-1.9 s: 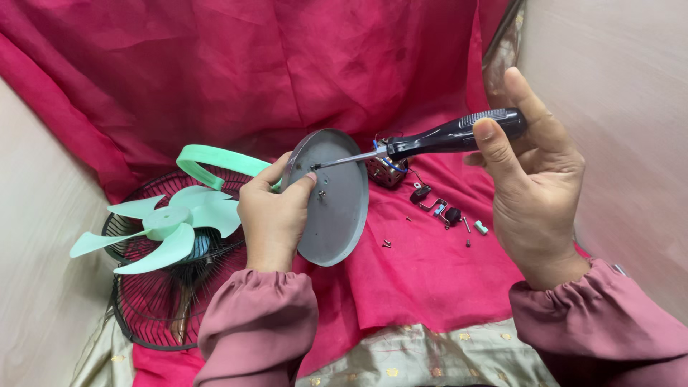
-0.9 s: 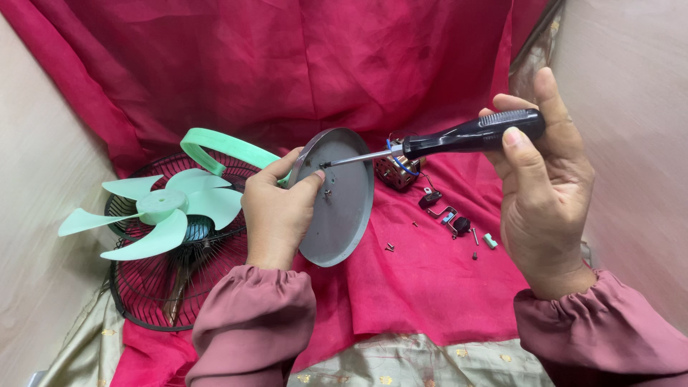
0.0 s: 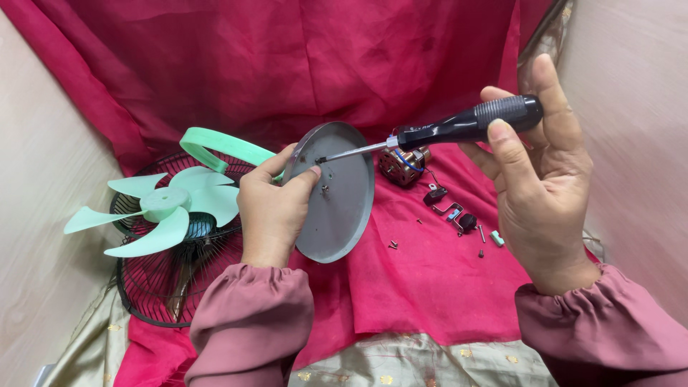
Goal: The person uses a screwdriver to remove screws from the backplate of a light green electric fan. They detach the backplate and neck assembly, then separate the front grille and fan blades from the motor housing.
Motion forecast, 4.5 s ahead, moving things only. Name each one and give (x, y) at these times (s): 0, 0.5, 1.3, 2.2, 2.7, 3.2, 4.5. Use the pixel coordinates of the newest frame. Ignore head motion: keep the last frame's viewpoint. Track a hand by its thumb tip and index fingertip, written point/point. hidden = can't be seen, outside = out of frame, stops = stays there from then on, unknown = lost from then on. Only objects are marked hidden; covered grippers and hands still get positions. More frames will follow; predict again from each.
black-handled screwdriver: (449, 130) (449, 133) (449, 141) (447, 139) (447, 142) (446, 147) (439, 154)
right hand: (503, 133)/(543, 65) (478, 138)/(533, 57) (488, 140)/(514, 83) (482, 134)/(509, 75) (498, 136)/(505, 81) (494, 127)/(495, 80) (468, 164)/(467, 126)

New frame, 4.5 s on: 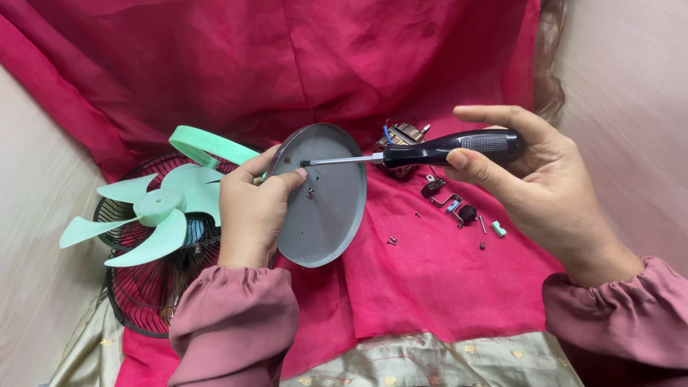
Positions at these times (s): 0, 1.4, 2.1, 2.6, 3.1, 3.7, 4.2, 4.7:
black-handled screwdriver: (430, 152) (429, 165) (428, 164) (425, 171) (424, 177) (419, 192) (421, 175) (416, 176)
left hand: (300, 172)/(294, 143) (300, 175)/(294, 147) (301, 176)/(296, 147) (298, 173)/(293, 145) (299, 171)/(293, 144) (302, 173)/(293, 146) (301, 171)/(294, 151) (303, 181)/(296, 156)
right hand: (460, 161)/(458, 121) (469, 176)/(464, 140) (467, 167)/(460, 141) (459, 189)/(444, 159) (465, 159)/(444, 193) (457, 166)/(432, 186) (434, 193)/(423, 164) (435, 151)/(420, 171)

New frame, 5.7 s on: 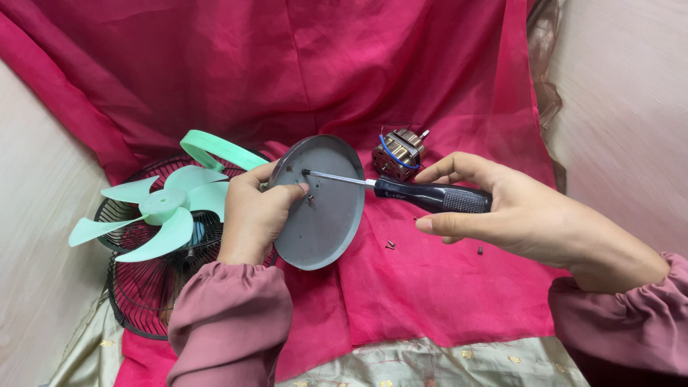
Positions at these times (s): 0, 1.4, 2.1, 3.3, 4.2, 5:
black-handled screwdriver: (413, 192) (403, 198) (402, 203) (399, 202) (405, 199) (405, 193)
right hand: (426, 225)/(420, 189) (425, 189)/(418, 198) (424, 192)/(407, 217) (423, 194)/(420, 214) (428, 226)/(420, 199) (427, 190)/(417, 183)

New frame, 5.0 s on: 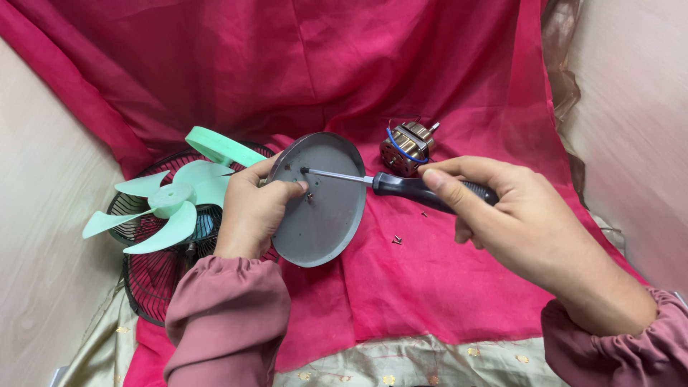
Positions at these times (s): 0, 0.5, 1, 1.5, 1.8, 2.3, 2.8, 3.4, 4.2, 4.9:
black-handled screwdriver: (412, 188) (409, 193) (411, 187) (409, 198) (411, 199) (412, 195) (405, 204) (409, 201) (413, 209) (410, 210)
left hand: (302, 185)/(298, 158) (302, 184)/(300, 158) (300, 183)/(298, 159) (301, 184)/(301, 161) (304, 186)/(302, 164) (306, 194)/(298, 171) (306, 193)/(302, 179) stops
right hand: (433, 185)/(424, 178) (433, 190)/(424, 189) (424, 208)/(409, 175) (420, 228)/(419, 183) (423, 223)/(413, 191) (427, 208)/(416, 185) (419, 217)/(414, 197) (431, 205)/(423, 190) (430, 236)/(419, 195) (415, 225)/(416, 207)

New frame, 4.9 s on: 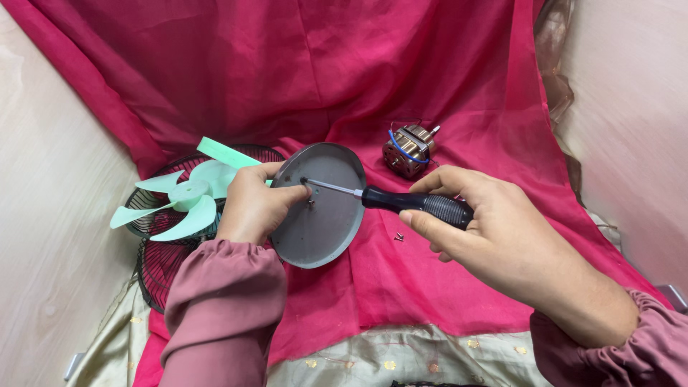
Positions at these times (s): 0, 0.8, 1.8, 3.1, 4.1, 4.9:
black-handled screwdriver: (400, 202) (389, 222) (395, 232) (459, 130) (399, 227) (396, 227)
left hand: (305, 191)/(299, 177) (305, 193)/(300, 178) (305, 196)/(301, 179) (310, 205)/(259, 183) (309, 180)/(290, 151) (305, 178)/(292, 152)
right hand: (405, 216)/(407, 200) (402, 216)/(398, 232) (390, 254)/(389, 233) (474, 151)/(465, 131) (409, 247)/(382, 209) (397, 257)/(390, 224)

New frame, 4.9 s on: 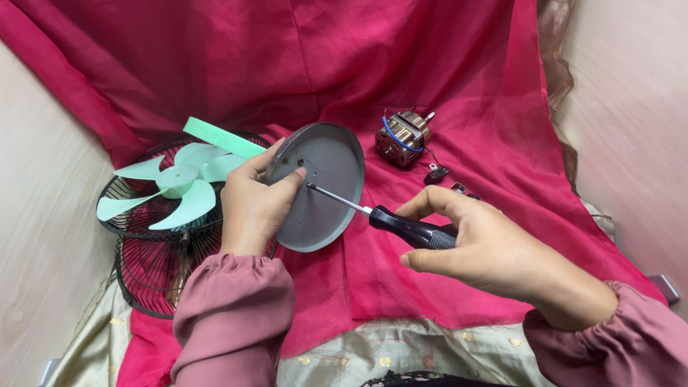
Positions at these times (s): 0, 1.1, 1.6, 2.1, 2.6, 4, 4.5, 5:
black-handled screwdriver: (399, 226) (406, 221) (402, 234) (397, 231) (398, 241) (402, 235) (404, 222) (405, 215)
left hand: (300, 171)/(286, 142) (302, 185)/(280, 151) stops
right hand: (400, 258)/(392, 221) (422, 239)/(409, 220) (421, 227)/(413, 245) (406, 242)/(391, 217) (410, 279)/(408, 243) (420, 236)/(403, 233) (425, 222)/(407, 211) (408, 219)/(397, 211)

